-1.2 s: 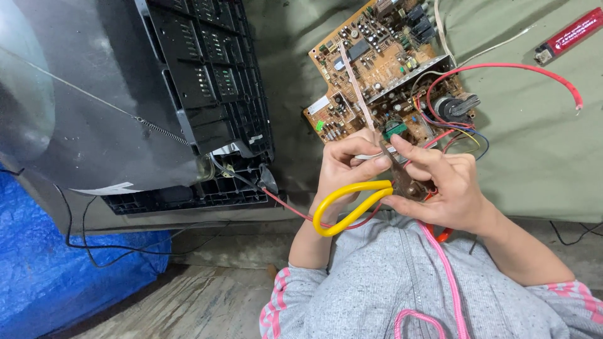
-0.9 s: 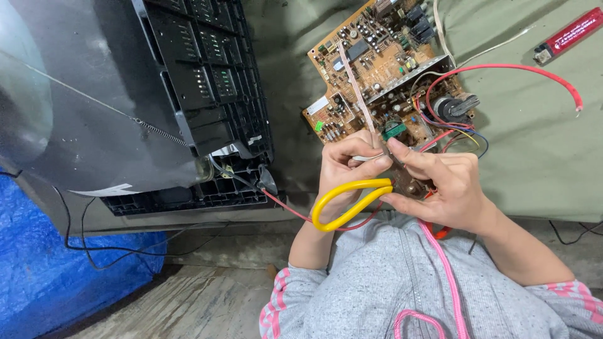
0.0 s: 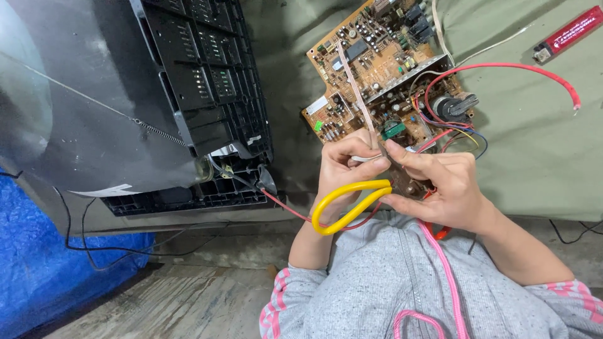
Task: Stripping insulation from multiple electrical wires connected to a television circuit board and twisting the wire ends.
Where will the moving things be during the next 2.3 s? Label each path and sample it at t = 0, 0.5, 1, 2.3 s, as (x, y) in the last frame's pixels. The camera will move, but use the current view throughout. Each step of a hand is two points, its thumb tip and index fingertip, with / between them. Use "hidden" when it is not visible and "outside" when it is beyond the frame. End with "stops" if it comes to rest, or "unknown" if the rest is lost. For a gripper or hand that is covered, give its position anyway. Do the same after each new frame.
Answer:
right hand: (382, 192)/(386, 146) (384, 197)/(393, 139) (382, 190)/(387, 148) (391, 190)/(403, 142)

